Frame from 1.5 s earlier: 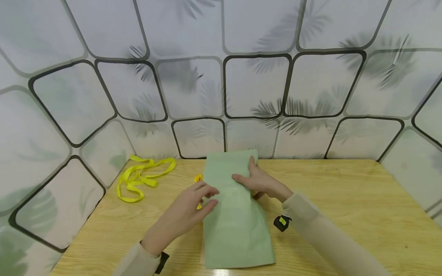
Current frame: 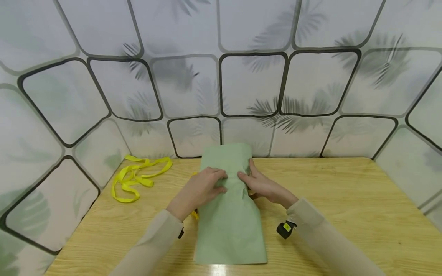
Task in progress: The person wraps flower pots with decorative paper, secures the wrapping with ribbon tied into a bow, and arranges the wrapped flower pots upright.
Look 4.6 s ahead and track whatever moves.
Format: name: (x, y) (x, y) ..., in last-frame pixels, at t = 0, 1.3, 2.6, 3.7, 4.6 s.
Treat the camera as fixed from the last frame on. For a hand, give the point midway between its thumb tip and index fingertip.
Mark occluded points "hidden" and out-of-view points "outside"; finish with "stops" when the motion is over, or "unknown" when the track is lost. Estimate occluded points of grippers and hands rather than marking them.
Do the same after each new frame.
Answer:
green wrapping paper: (230, 205) (221, 202) (227, 186) (228, 187) (231, 189)
sunflower pot: (195, 214) (203, 163) (232, 155) stops
right hand: (245, 164) (235, 185) (234, 183) (238, 184) (239, 192)

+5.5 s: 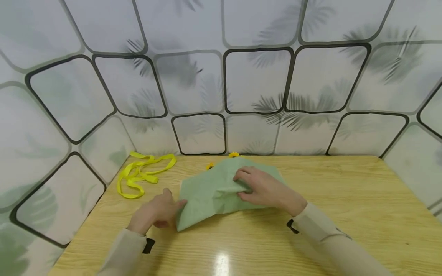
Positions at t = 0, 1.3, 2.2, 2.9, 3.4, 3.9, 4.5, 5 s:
left hand: (178, 195) (179, 189) (180, 192) (182, 192) (186, 179) (176, 189) (209, 197) (207, 192)
right hand: (236, 188) (230, 192) (231, 197) (216, 193) (218, 195) (218, 191) (219, 191) (224, 192)

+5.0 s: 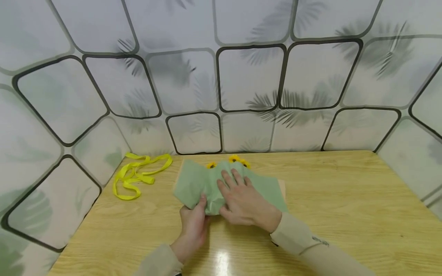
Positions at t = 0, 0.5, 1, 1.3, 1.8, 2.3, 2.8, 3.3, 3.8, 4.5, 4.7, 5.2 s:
green wrapping paper: (228, 189) (228, 189) (230, 190) (231, 191) (237, 192) (237, 187) (243, 190) (244, 192) (245, 192) (241, 189) stops
left hand: (203, 191) (210, 186) (214, 190) (216, 192) (225, 193) (229, 188) (234, 191) (235, 192) (238, 192) (236, 195) stops
right hand: (220, 191) (221, 187) (231, 189) (234, 190) (238, 190) (239, 194) (247, 177) (247, 181) (248, 187) (241, 196) stops

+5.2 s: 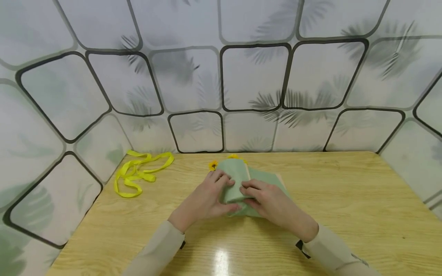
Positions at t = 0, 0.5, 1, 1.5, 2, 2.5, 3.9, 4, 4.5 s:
green wrapping paper: (243, 188) (254, 190) (256, 191) (256, 191) (259, 188) (258, 186) (254, 191) stops
left hand: (236, 196) (235, 192) (241, 193) (243, 194) (248, 196) stops
right hand: (243, 197) (267, 178) (281, 183) (277, 180) (275, 181) (278, 177) (279, 213) (280, 210) (283, 194)

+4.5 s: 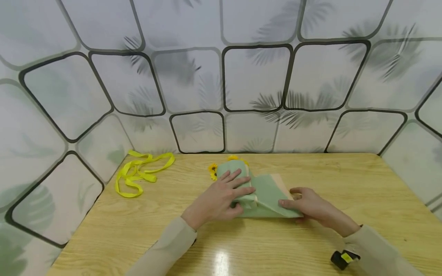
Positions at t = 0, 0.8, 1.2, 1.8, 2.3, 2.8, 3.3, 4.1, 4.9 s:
green wrapping paper: (257, 192) (251, 190) (250, 189) (243, 186) (238, 188) (238, 187) (239, 187) (241, 191) (246, 193)
sunflower pot: (233, 159) (233, 159) (233, 159) (233, 159) (233, 159) (233, 159) (233, 159) (243, 160) (249, 161)
left hand: (248, 196) (244, 193) (241, 195) (240, 197) (235, 189) (233, 178) (230, 179) (231, 177) (238, 182)
right hand: (284, 195) (263, 179) (261, 181) (247, 184) (240, 189) (233, 199) (233, 200) (247, 197) (251, 201)

